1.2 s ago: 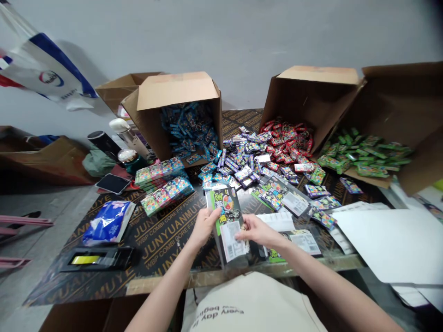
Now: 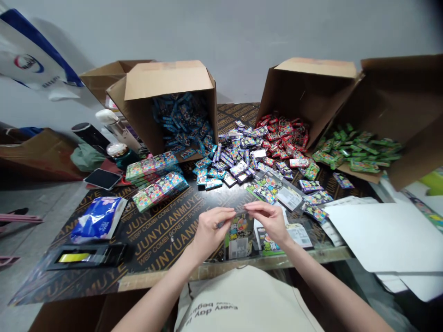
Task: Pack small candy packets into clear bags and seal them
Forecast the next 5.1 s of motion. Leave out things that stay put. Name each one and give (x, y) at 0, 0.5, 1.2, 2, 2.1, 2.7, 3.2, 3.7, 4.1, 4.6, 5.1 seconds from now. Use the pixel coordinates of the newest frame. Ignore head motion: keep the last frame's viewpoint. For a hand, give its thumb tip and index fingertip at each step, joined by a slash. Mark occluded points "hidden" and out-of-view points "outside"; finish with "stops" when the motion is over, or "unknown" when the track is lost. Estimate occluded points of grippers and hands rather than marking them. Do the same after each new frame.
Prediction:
clear printed package with green edge: (239, 236) (240, 238) (210, 219) (179, 234) (179, 234) (189, 233) (197, 235) (197, 232) (203, 225) (204, 219) (209, 212)
blue candy packet: (213, 184) (213, 184) (213, 184) (204, 207) (210, 210) (230, 217) (235, 216) (233, 217) (231, 218) (222, 214) (213, 209)
left hand: (235, 223)/(241, 218) (235, 214)/(235, 217) (186, 210)/(186, 207) (204, 201)/(193, 192) (210, 204)/(201, 194) (197, 246)/(205, 216) (214, 251)/(215, 219) (212, 242)/(207, 206) (214, 235)/(213, 201) (218, 227)/(217, 198) (216, 220)/(182, 193)
right hand: (250, 213)/(246, 211) (246, 211)/(244, 212) (220, 209)/(218, 192) (214, 232)/(215, 211) (221, 236)/(221, 214) (231, 231)/(233, 201) (236, 227)/(233, 203) (234, 230)/(229, 205) (230, 239)/(230, 204) (247, 196)/(250, 183) (246, 190)/(247, 179)

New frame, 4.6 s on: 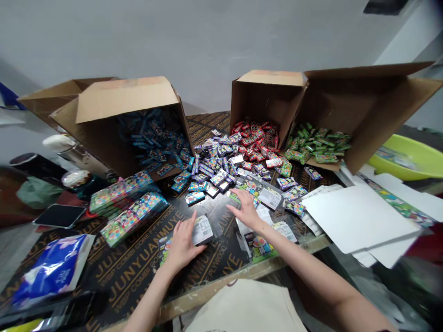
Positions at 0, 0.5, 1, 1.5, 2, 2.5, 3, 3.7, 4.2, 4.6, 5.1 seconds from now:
clear printed package with green edge: (187, 240) (189, 232) (183, 245) (174, 252) (182, 246) (189, 236) (189, 237) (185, 244) (191, 241) (190, 243) (196, 234)
blue candy packet: (203, 231) (191, 228) hidden hidden hidden hidden hidden hidden hidden hidden hidden
purple candy packet: hidden hidden (240, 192) (212, 228) (218, 219) hidden hidden hidden hidden hidden hidden
left hand: (203, 244)/(198, 214) (196, 240)/(154, 219) (212, 239)/(204, 218) (211, 225)/(210, 233) (199, 254)/(191, 219) (202, 243)/(191, 210) (204, 242)/(200, 220) (211, 214)/(218, 219) (204, 254)/(198, 219) (199, 256)/(190, 219) (204, 241)/(192, 211)
right hand: (229, 206)/(230, 192) (227, 199)/(227, 187) (241, 202)/(243, 186) (220, 241)/(218, 206) (220, 234)/(215, 210) (216, 230)/(213, 210) (247, 165)/(247, 156) (227, 228)/(228, 205) (224, 237)/(221, 209) (223, 244)/(218, 213) (229, 222)/(226, 205)

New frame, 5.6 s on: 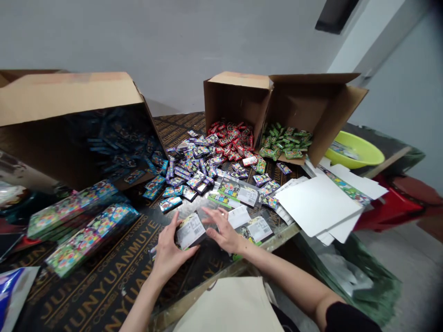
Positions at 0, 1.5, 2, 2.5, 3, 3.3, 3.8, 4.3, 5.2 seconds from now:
clear printed package with green edge: (181, 236) (151, 261) (158, 253) (179, 241) (188, 259) (188, 260) (190, 259) stops
green candy packet: (260, 165) (195, 228) (179, 234) hidden hidden hidden hidden hidden hidden
left hand: (194, 242)/(176, 212) (172, 272)/(166, 233) (172, 262)/(159, 228) (193, 233)/(172, 219) (173, 229)/(178, 232) (180, 228)/(180, 226) (187, 230)/(185, 228) (187, 234)/(186, 237) (183, 233)/(192, 229)
right hand: (205, 230)/(202, 209) (199, 242)/(192, 215) (189, 251)/(190, 211) (196, 211)/(201, 197) (196, 215)/(201, 201) (197, 220)/(196, 217) (193, 226)/(193, 221) (201, 220)/(197, 224) (224, 214)/(225, 216)

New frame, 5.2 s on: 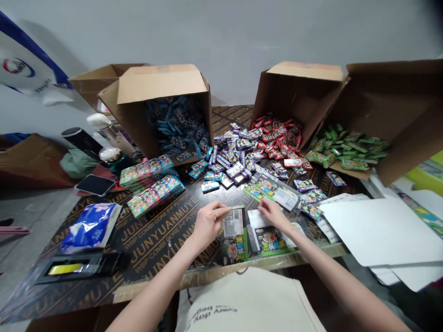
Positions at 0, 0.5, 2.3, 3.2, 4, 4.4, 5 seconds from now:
clear printed package with green edge: (234, 235) (233, 237) (220, 247) (225, 238) (150, 196) (153, 192) (153, 192)
clear printed package with green edge: (276, 192) (276, 192) (276, 192) (276, 192) (282, 180) (228, 206) (228, 232)
left hand: (226, 212)/(234, 211) (227, 213)/(231, 212) (219, 218)/(222, 213) (225, 217)/(218, 212) (186, 193)/(165, 171) (221, 197)/(242, 195) (231, 226)/(235, 211)
right hand: (261, 207)/(261, 210) (229, 205)/(234, 207) (249, 199)/(251, 201) (221, 210)/(228, 206) (289, 176)/(289, 177) (233, 202)/(241, 195) (232, 229)/(238, 218)

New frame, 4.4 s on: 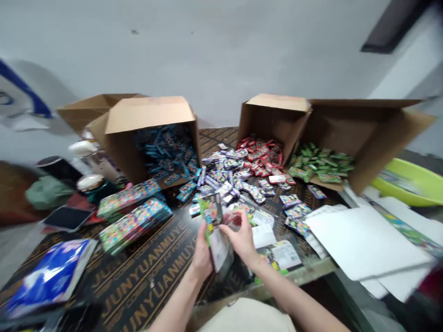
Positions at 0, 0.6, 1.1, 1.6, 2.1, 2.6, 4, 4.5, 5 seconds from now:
clear printed package with green edge: (217, 231) (217, 261) (209, 268) (204, 248) (220, 260) (219, 267) (213, 270) (181, 262) (173, 266)
blue candy packet: (195, 209) (195, 209) (195, 209) (195, 209) (195, 209) (195, 209) (195, 209) (196, 215) (208, 231)
left hand: (208, 223)/(230, 218) (220, 254)/(224, 236) (213, 247)/(218, 239) (200, 234)/(204, 232) (214, 244)/(218, 235) (211, 238)/(219, 231) (205, 255)/(207, 255) (147, 258)/(143, 256) (191, 282)/(200, 244)
right hand: (221, 226)/(230, 217) (221, 257)/(227, 244) (218, 239)/(223, 210) (215, 267)/(210, 253) (228, 216)/(222, 226) (229, 231)/(226, 229) (225, 244)/(217, 241) (196, 219)/(190, 208) (216, 240)/(206, 217)

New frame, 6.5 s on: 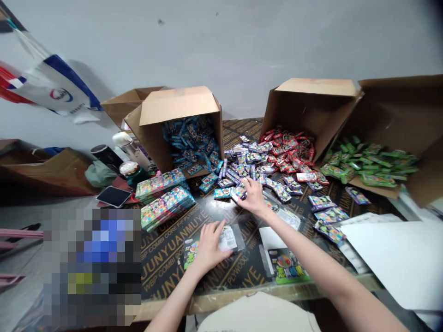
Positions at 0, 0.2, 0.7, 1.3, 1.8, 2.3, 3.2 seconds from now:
clear printed package with green edge: (211, 244) (205, 246) (211, 244) (216, 239) (217, 239) (220, 239) (218, 243)
purple candy packet: (239, 192) (226, 224) (243, 226) (241, 232) hidden hidden hidden
red candy packet: hidden hidden hidden hidden hidden (284, 179) (250, 225)
left hand: (231, 249)/(227, 220) (233, 227)/(230, 216) (233, 245)/(229, 223) (224, 252)/(221, 216) (228, 247)/(229, 221) (236, 243)/(232, 221) (232, 257)/(229, 224)
right hand: (239, 198)/(239, 180) (233, 235)/(219, 212) (247, 239)/(239, 214) (242, 254)/(240, 216) (294, 178)/(302, 168) (289, 186)/(288, 184) (253, 239)/(249, 214)

